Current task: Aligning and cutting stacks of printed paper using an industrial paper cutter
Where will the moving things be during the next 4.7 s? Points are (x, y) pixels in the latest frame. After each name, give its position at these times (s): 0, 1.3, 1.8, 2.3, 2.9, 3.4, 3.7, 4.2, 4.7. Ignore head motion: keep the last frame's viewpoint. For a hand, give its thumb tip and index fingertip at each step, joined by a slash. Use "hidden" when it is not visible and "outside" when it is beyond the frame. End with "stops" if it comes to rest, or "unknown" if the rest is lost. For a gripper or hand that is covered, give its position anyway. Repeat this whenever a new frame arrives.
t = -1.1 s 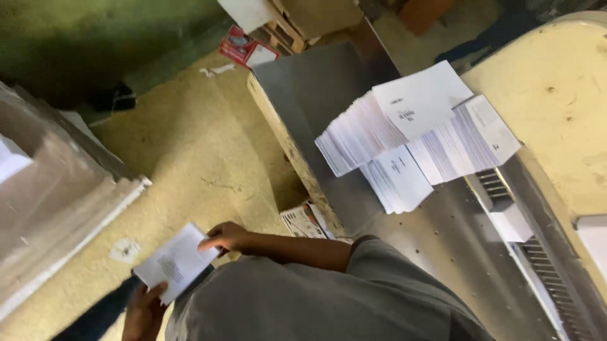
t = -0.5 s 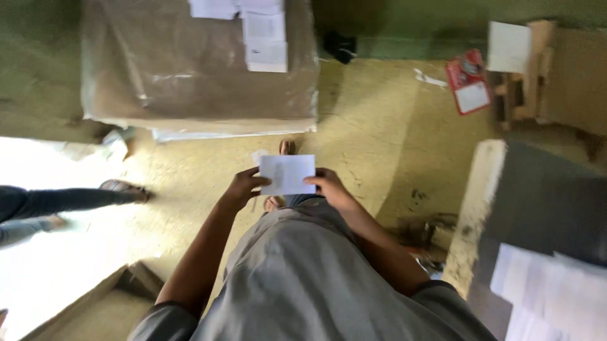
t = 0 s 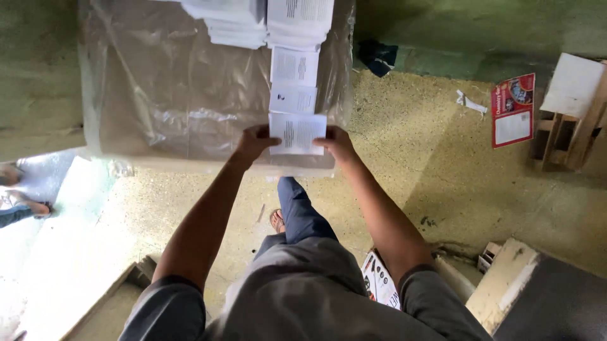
small stack of white pages with printed text: (298, 134) (297, 62) (297, 62) hidden hidden hidden hidden hidden hidden
left hand: (286, 143)/(278, 127) (225, 105)/(233, 96) unknown
right hand: (303, 143)/(309, 134) (335, 101)/(337, 112) (306, 305)/(313, 307) outside outside outside outside outside outside

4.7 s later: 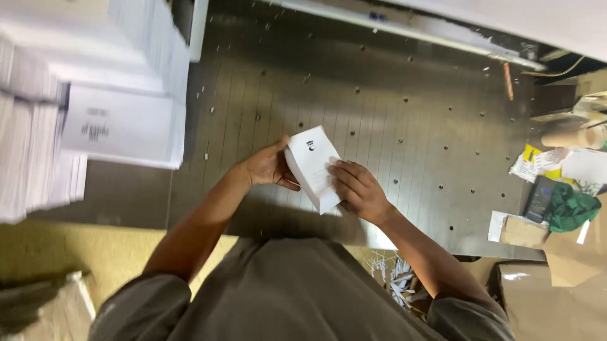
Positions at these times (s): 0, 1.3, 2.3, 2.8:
thick stack of white pages with a black logo: (314, 169) (355, 207) outside outside
left hand: (285, 135)/(301, 167) (333, 219)/(324, 186) outside outside
right hand: (331, 185)/(332, 179) (361, 222)/(374, 188) outside outside

